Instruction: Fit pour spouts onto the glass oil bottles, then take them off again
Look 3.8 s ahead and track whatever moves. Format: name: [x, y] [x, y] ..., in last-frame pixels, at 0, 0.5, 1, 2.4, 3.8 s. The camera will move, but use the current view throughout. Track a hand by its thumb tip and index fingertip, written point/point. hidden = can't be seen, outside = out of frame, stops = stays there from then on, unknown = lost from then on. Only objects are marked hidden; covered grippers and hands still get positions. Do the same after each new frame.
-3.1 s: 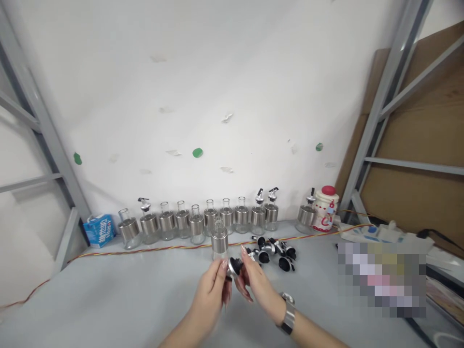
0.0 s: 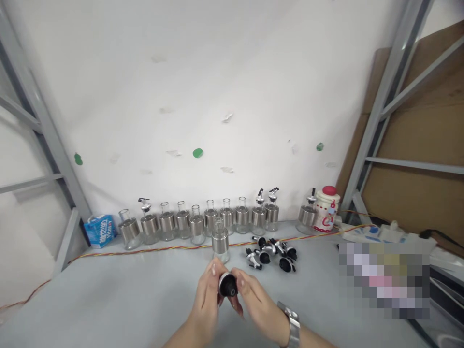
black and silver pour spout: [228, 284] [225, 271] [235, 276] [231, 262] [232, 269]
left hand: [215, 267]/[228, 290] [216, 263]/[231, 278] [227, 286]/[237, 264] [226, 264]/[236, 259] [235, 272]/[241, 279]
right hand: [237, 275]/[234, 299] [238, 269]/[236, 289] [243, 261]/[243, 275] [240, 265]/[232, 253] [237, 270]/[235, 264]

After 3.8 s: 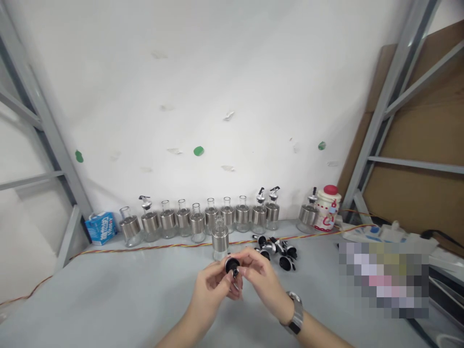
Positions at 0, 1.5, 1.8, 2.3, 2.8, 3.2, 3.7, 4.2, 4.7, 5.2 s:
glass oil bottle with steel sleeve: [220, 240] [220, 240] [222, 241] [230, 265] [231, 269] [232, 271] [234, 269] [234, 265] [297, 210] [288, 217]
black and silver pour spout: [232, 267] [249, 242] [248, 240] [239, 225] [219, 241] [223, 245] [233, 237] [234, 237] [305, 195] [291, 197]
left hand: [235, 271]/[241, 277] [224, 252]/[212, 232] [224, 251]/[219, 238] [236, 278]/[229, 253] [239, 284]/[235, 254] [239, 284]/[237, 254] [223, 272]/[224, 243] [228, 280]/[233, 253] [221, 267]/[225, 247] [220, 268]/[224, 249]
right hand: [237, 268]/[235, 262] [246, 245]/[245, 238] [248, 239]/[247, 236] [244, 215]/[239, 218] [229, 226]/[221, 235] [228, 234]/[218, 240] [232, 252]/[232, 237] [230, 263]/[236, 236] [284, 204]/[297, 200] [285, 210]/[293, 205]

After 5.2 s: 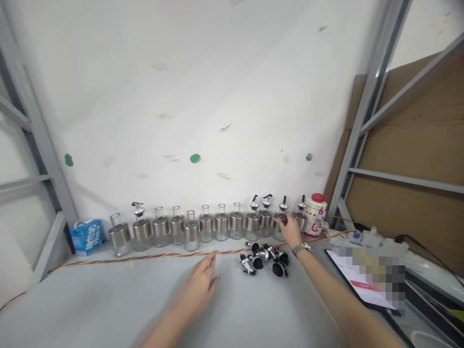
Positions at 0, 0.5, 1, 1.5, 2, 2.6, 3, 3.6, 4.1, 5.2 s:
glass oil bottle with steel sleeve and spout: [265, 220] [265, 218] [269, 217] [232, 284] [220, 273] [218, 277] [216, 273] [220, 275] [219, 274] [224, 271]
left hand: [215, 277]/[219, 257] [213, 272]/[215, 249] [214, 272]/[214, 250] [236, 307]/[231, 258] [227, 282]/[218, 252] [226, 283]/[219, 258] [226, 280]/[219, 254] [231, 282]/[218, 251] [229, 283]/[218, 252] [228, 291]/[223, 259]
right hand: [277, 217]/[284, 212] [262, 217]/[269, 208] [263, 216]/[271, 209] [230, 296]/[229, 268] [220, 265]/[224, 245] [213, 262]/[211, 245] [222, 265]/[220, 240] [213, 247]/[210, 250] [214, 251]/[210, 251] [218, 269]/[223, 246]

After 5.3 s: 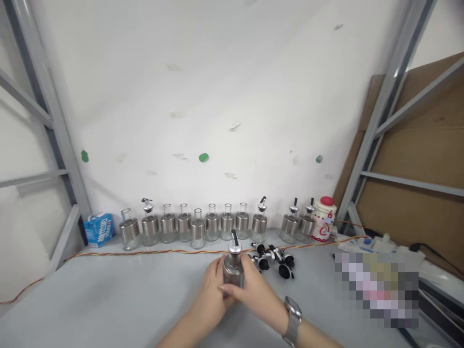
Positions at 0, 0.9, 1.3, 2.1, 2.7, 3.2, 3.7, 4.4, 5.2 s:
glass oil bottle with steel sleeve and spout: [233, 275] [275, 222] stops
glass oil bottle with steel sleeve: [243, 222] [243, 222] [243, 222] [241, 221] [225, 260] [206, 251] [228, 271] [236, 283] [235, 283]
black and silver pour spout: hidden hidden hidden hidden hidden [263, 249] [261, 239] [239, 245] [237, 254]
left hand: [236, 294]/[231, 257] [234, 283]/[227, 253] [232, 282]/[228, 256] [230, 281]/[229, 257] [230, 274]/[220, 245] [218, 259]/[206, 246] [238, 280]/[229, 255] [248, 296]/[241, 264] [248, 298]/[239, 262]
right hand: [227, 278]/[230, 253] [270, 222]/[275, 213] [301, 223]/[308, 214] [240, 209]/[243, 208] [227, 257]/[226, 242] [263, 252]/[266, 253] [261, 242]/[258, 239] [239, 239]/[229, 244] [234, 252]/[225, 252]

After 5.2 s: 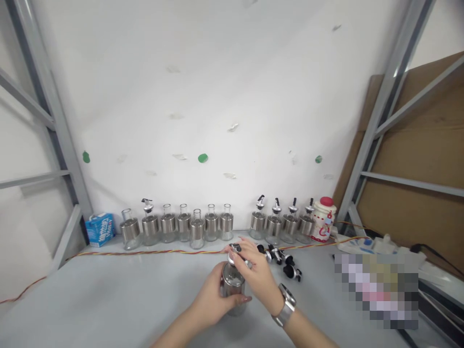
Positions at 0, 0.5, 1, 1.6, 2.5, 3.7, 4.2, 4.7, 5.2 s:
glass oil bottle with steel sleeve: [233, 284] [236, 279] [233, 281] [232, 275] [240, 225] stops
black and silver pour spout: [235, 254] [237, 247] [236, 249] [235, 249] [242, 204] stops
glass oil bottle with steel sleeve: [227, 223] [227, 223] [227, 223] [227, 223] [227, 223] [225, 271] [228, 276] [228, 275] [229, 279]
black and silver pour spout: hidden hidden hidden hidden hidden hidden [255, 249] [251, 248] [230, 242]
left hand: [246, 299]/[238, 263] [235, 286]/[238, 265] [241, 289]/[232, 260] [239, 287]/[232, 258] [225, 279]/[219, 251] [239, 281]/[225, 253] [241, 288]/[230, 265] stops
right hand: [233, 253]/[224, 253] [241, 267]/[240, 241] [230, 254]/[227, 244] [229, 267]/[226, 251] [240, 222]/[244, 212] [225, 256]/[225, 244] [265, 262]/[250, 259] [255, 245]/[251, 244] [235, 231]/[234, 235]

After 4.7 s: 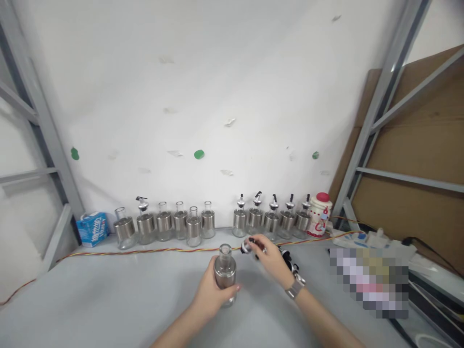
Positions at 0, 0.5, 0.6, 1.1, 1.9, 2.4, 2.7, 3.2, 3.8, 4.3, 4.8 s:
glass oil bottle with steel sleeve: [225, 274] [226, 278] [226, 278] [226, 277] [228, 276] [231, 254] [226, 231] [225, 223] stops
black and silver pour spout: [248, 246] [227, 240] [227, 244] [225, 249] [228, 245] [236, 227] [228, 211] [225, 204] stops
glass oil bottle with steel sleeve: [208, 220] [208, 220] [208, 220] [208, 220] [208, 220] [208, 220] [208, 220] [208, 220] [206, 220] [207, 223] [217, 263]
left hand: [238, 287]/[228, 263] [240, 287]/[230, 266] [240, 288]/[230, 266] [240, 288]/[230, 264] [233, 293]/[233, 266] [225, 279]/[220, 253] [219, 273]/[218, 250] [215, 266]/[217, 252] [213, 265]/[215, 253] [210, 260]/[208, 244] [224, 276]/[210, 243]
right hand: [252, 242]/[248, 242] [232, 229]/[231, 233] [232, 233]/[232, 236] [231, 241]/[229, 246] [227, 266]/[223, 238] [227, 238]/[228, 233] [223, 217]/[225, 214] [226, 243]/[220, 237] [205, 223]/[209, 212] [206, 228]/[212, 214] [221, 272]/[219, 246]

